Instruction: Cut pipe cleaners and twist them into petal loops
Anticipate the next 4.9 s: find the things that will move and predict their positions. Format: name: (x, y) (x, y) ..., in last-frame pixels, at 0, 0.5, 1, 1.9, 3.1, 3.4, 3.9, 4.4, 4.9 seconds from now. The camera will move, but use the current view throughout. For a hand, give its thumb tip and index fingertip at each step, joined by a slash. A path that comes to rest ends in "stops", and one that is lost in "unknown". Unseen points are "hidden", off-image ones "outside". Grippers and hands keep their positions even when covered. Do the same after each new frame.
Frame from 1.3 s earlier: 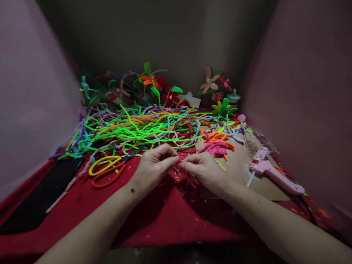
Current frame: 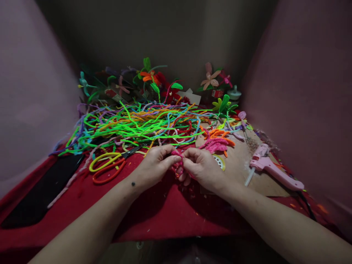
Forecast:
left hand: (182, 158)/(180, 164) (180, 156)/(180, 161) (181, 160)/(183, 164) (181, 156)/(176, 161) (181, 162)/(178, 162) (180, 163)/(177, 162) (184, 154)/(182, 156) (178, 155)/(177, 158) (176, 152)/(174, 158)

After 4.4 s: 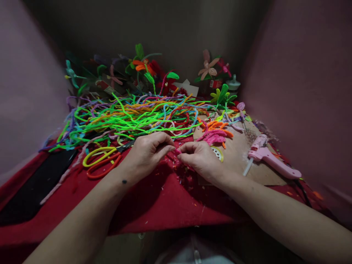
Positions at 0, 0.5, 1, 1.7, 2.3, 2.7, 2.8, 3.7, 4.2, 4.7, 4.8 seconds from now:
hot pink pipe cleaner petal: (176, 153) (174, 153) (176, 150) (177, 151) (178, 145) (181, 146) (181, 146) (177, 149) (180, 150) stops
left hand: (174, 147)/(173, 150) (173, 144)/(170, 150) (177, 143)/(173, 146) (181, 148)/(173, 157) (181, 149)/(176, 154) (179, 153)/(176, 161) (177, 154)/(175, 161) (178, 151)/(173, 157) (181, 152)/(177, 155) (181, 154)/(177, 156) (181, 152)/(178, 153)
right hand: (177, 157)/(176, 159) (174, 161)/(176, 160) (175, 156)/(179, 159) (182, 153)/(178, 162) (176, 152)/(179, 154) (178, 148)/(185, 156) (179, 148)/(186, 157) (174, 156)/(180, 158) (176, 157)/(181, 159) (177, 161)/(181, 162) (176, 161)/(181, 162)

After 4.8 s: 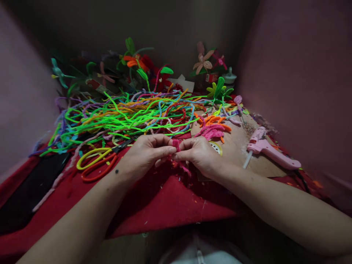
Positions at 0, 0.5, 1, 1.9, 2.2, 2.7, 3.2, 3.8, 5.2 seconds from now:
hot pink pipe cleaner petal: (176, 148) (175, 154) (173, 157) (175, 154) (178, 142) (176, 139) (179, 141) stops
right hand: (173, 159)/(179, 159) (178, 161)/(182, 165) (173, 168)/(180, 170) (170, 159)/(182, 158) (173, 148)/(179, 151) (176, 142)/(182, 149) (176, 143)/(184, 150) (177, 141)/(185, 150) (178, 143)/(180, 145)

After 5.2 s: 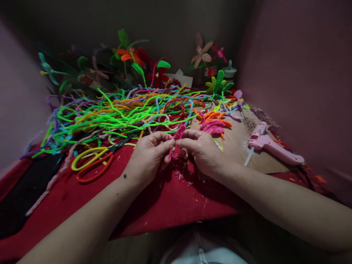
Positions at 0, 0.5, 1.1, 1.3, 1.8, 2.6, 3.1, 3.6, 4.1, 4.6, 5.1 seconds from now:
left hand: (177, 141)/(174, 142) (181, 144)/(176, 150) (180, 143)/(175, 149) (180, 145)/(174, 150) (183, 149)/(178, 152) (180, 143)/(175, 149) (178, 142)/(172, 147) (180, 144)/(174, 149) (182, 145)/(175, 151) (178, 139)/(176, 142) (177, 141)/(172, 138)
right hand: (177, 141)/(179, 143) (176, 136)/(180, 142) (177, 135)/(181, 134) (179, 133)/(183, 134) (178, 135)/(184, 141) (176, 135)/(183, 139) (177, 136)/(177, 137) (182, 142)/(181, 140) (176, 136)/(179, 142) (176, 134)/(180, 139) (174, 142)/(177, 145)

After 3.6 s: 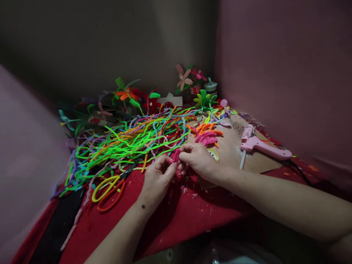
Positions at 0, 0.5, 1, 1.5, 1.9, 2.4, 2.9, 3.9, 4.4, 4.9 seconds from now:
left hand: (179, 162)/(175, 167) (180, 163)/(176, 169) (176, 159)/(175, 161) (175, 160)/(171, 158) (176, 167)/(178, 166) (176, 163)/(174, 168) (175, 166)/(175, 170) (176, 164)/(178, 171) (174, 165)/(176, 170) (179, 165)/(179, 175)
right hand: (180, 159)/(179, 158) (174, 155)/(177, 160) (172, 154)/(178, 158) (173, 161)/(176, 163) (175, 161)/(180, 164) (176, 159)/(178, 164) (178, 158)/(182, 160) (175, 160)/(177, 163) (176, 159)/(177, 162) (174, 156)/(178, 159)

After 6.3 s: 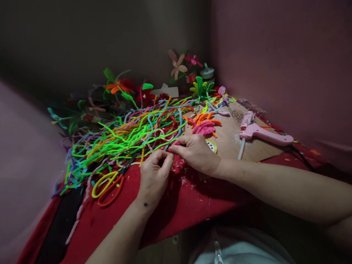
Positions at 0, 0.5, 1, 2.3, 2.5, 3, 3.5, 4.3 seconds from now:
hot pink pipe cleaner petal: (172, 149) (171, 148) (171, 146) (175, 142) (174, 141) (158, 131) (173, 137) (197, 133)
left hand: (173, 155)/(172, 163) (171, 154)/(171, 161) (172, 153)/(172, 161) (175, 155)/(173, 159) (173, 154)/(171, 158) (163, 148)/(158, 144) (172, 150)/(168, 149) (195, 139)/(195, 141)
right hand: (170, 147)/(178, 156) (172, 148)/(172, 151) (170, 150)/(171, 150) (169, 140)/(174, 144) (168, 138)/(173, 142) (160, 175)/(171, 177) (163, 194)/(170, 192) (161, 197)/(169, 193)

